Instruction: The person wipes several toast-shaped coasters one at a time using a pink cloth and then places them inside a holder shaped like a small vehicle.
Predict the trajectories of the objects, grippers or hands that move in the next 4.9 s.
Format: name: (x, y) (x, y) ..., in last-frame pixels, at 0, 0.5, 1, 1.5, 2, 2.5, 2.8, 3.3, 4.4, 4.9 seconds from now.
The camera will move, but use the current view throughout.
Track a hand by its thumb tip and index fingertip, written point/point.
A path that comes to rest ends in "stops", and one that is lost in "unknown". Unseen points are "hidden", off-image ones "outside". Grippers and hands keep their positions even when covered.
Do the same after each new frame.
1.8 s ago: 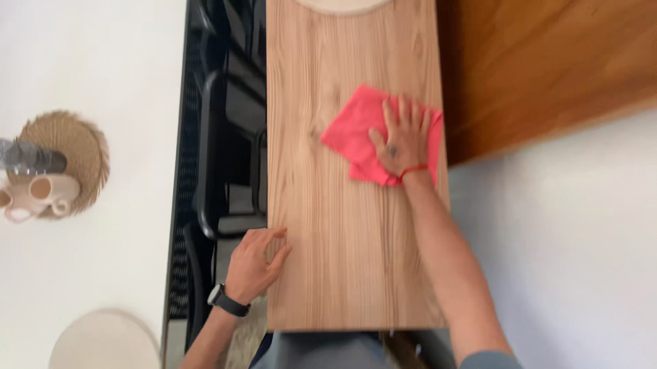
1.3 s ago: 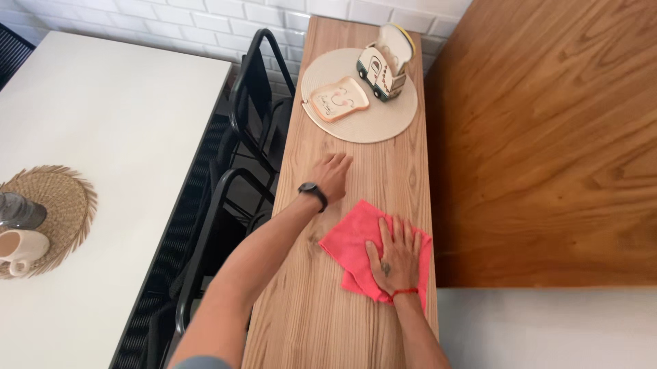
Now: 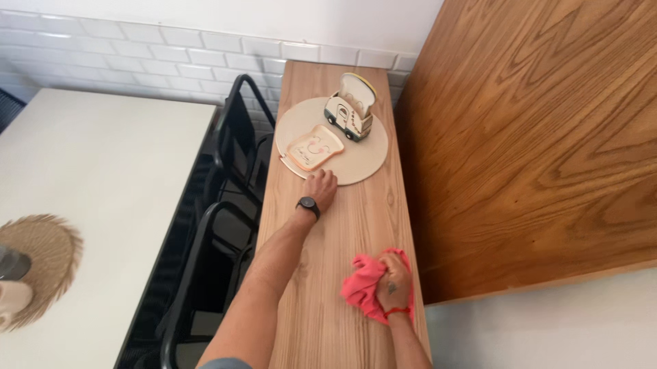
pink cloth: (374, 286) (425, 311) outside outside outside outside outside outside outside outside
round beige woven placemat: (332, 140) (334, 207) (326, 304) outside outside stops
orange-rimmed toast-shaped coaster: (315, 148) (320, 217) (309, 322) outside outside outside outside hidden outside outside
blue-rimmed toast-shaped coaster: (356, 96) (358, 159) (354, 258) (354, 330) (336, 348) (336, 348) (336, 348) (336, 348) (336, 348) hidden
yellow-rimmed toast-shaped coaster: (361, 84) (363, 145) (360, 241) (359, 307) (339, 321) (339, 321) (339, 321) (339, 321) (339, 321) hidden
van-shaped ceramic holder: (347, 119) (348, 181) (342, 276) (341, 341) (323, 359) (323, 359) (323, 359) (323, 359) (323, 359) hidden
left hand: (332, 183)/(333, 182) (348, 264)/(345, 261) outside outside outside outside outside outside outside outside
right hand: (386, 270)/(376, 264) (418, 318)/(420, 305) outside outside outside outside outside outside outside outside

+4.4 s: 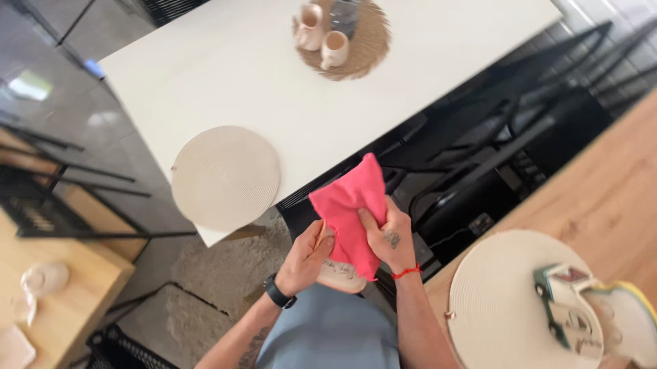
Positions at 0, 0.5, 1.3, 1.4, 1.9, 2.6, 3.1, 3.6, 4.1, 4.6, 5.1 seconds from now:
pink cloth: (352, 213) (296, 238) (266, 214) (266, 211) (225, 246) (216, 250) (209, 293) (205, 286) (200, 286) (220, 276) (232, 266)
orange-rimmed toast-shaped coaster: (340, 264) (294, 293) (256, 257) (257, 250) (241, 273) (212, 285) (188, 270) (186, 274) (179, 266) (187, 252) (212, 222)
left hand: (329, 236)/(338, 231) (284, 261)/(293, 255) (241, 242)/(243, 229) (245, 244)/(245, 230) (234, 243)/(244, 232) (185, 272)/(206, 237) (158, 288)/(197, 237) (160, 286)/(204, 234) (150, 291)/(198, 233) (149, 274)/(197, 220) (186, 239)/(234, 203)
right hand: (362, 207)/(368, 213) (297, 226)/(301, 231) (259, 209)/(262, 204) (258, 200)/(262, 198) (231, 245)/(217, 219) (221, 240)/(205, 221) (214, 283)/(192, 269) (205, 274)/(185, 261) (204, 278)/(182, 262) (231, 279)/(214, 261) (234, 267)/(217, 244)

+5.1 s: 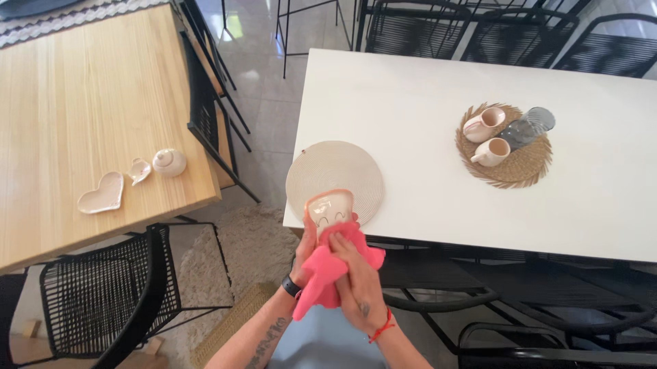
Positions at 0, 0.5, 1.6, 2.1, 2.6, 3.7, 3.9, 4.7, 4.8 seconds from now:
pink cloth: (333, 266) (329, 253) (307, 262) (347, 248) (404, 297) (376, 228) (358, 228) (311, 258) (308, 278)
orange-rimmed toast-shaped coaster: (331, 218) (331, 210) (297, 226) (319, 220) (362, 260) (339, 233) (343, 231) (304, 223) (304, 234)
left hand: (304, 217)/(351, 216) (308, 209)/(347, 218) (282, 205)/(306, 209) (299, 204)/(325, 215) (331, 233)/(334, 214) (334, 235)/(348, 200) (343, 225)/(350, 195) (301, 243)/(332, 230) (295, 260)/(328, 245)
right hand: (336, 269)/(331, 240) (327, 268)/(329, 230) (305, 267)/(316, 258) (338, 247)/(341, 234) (369, 280)/(414, 270) (367, 236)/(383, 223) (346, 239)/(353, 212) (314, 269)/(301, 242) (307, 294)/(294, 265)

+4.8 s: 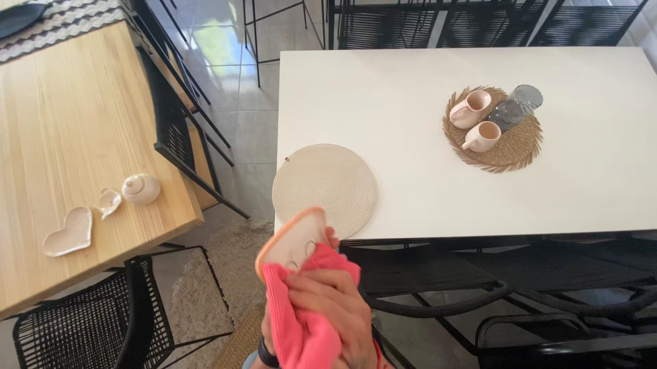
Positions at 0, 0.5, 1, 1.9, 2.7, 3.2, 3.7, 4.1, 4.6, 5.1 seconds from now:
pink cloth: (306, 305) (381, 255) (377, 266) (375, 237) (382, 250) (377, 233) (351, 270) (365, 237) (345, 205) (349, 269)
orange-rimmed toast-shaped coaster: (297, 249) (364, 273) (362, 273) (352, 265) (362, 263) (364, 246) (340, 200) (328, 204) (345, 230) (334, 210)
left hand: (290, 280)/(325, 257) (357, 259)/(383, 232) (363, 268)/(377, 232) (328, 257)/(362, 216) (329, 255)/(372, 219) (336, 235)/(370, 195) (300, 200)/(361, 180) (285, 201)/(344, 167) (310, 202)/(346, 185) (288, 197)/(339, 171)
right hand: (307, 327)/(289, 291) (374, 262)/(382, 247) (379, 277)/(383, 246) (380, 256)/(377, 219) (395, 274)/(385, 234) (382, 257)/(376, 216) (357, 277)/(331, 255) (387, 256)/(363, 228) (356, 221)/(343, 193) (362, 271)/(340, 261)

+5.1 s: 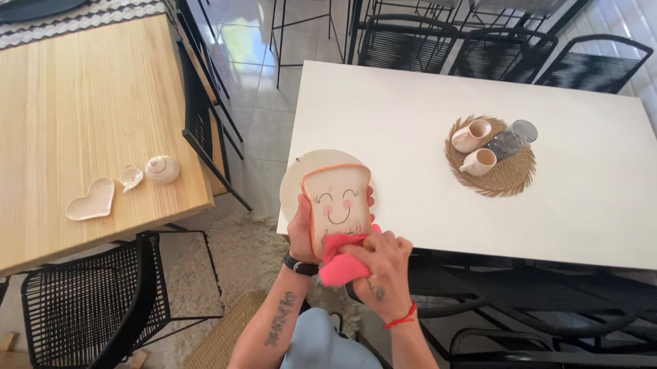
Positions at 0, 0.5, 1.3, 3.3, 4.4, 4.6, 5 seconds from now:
pink cloth: (345, 259) (342, 210) (339, 238) (387, 329) outside outside outside
orange-rimmed toast-shaped coaster: (338, 208) (331, 222) (332, 212) (350, 184) (355, 172) stops
left hand: (301, 191)/(347, 175) (300, 201)/(337, 189) (331, 210)/(340, 191) (348, 188)/(335, 176) outside outside outside
right hand: (355, 263)/(338, 252) (355, 220)/(346, 205) (336, 261)/(333, 249) (384, 331)/(388, 327) outside outside outside

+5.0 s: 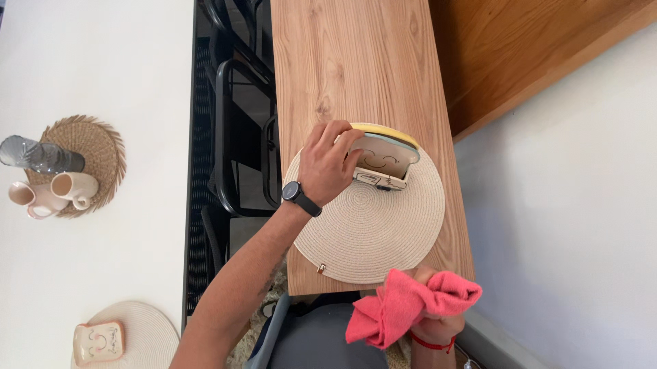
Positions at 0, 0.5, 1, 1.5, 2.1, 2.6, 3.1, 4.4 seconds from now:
pink cloth: (409, 305) (410, 295) (408, 290) (406, 276) (272, 292) outside (130, 337) outside
blue-rimmed toast-shaped coaster: (384, 155) (388, 162) (389, 158) (381, 154) (232, 280) outside outside outside
left hand: (359, 146)/(360, 137) (367, 142)/(370, 140) (363, 137)/(374, 135) (335, 140)/(335, 132) (157, 297)/(168, 290) outside outside outside
right hand: (422, 310)/(418, 302) (421, 302)/(420, 290) (422, 299)/(417, 280) (419, 278)/(424, 270) (245, 279)/(242, 251) outside (160, 336)/(141, 319) outside

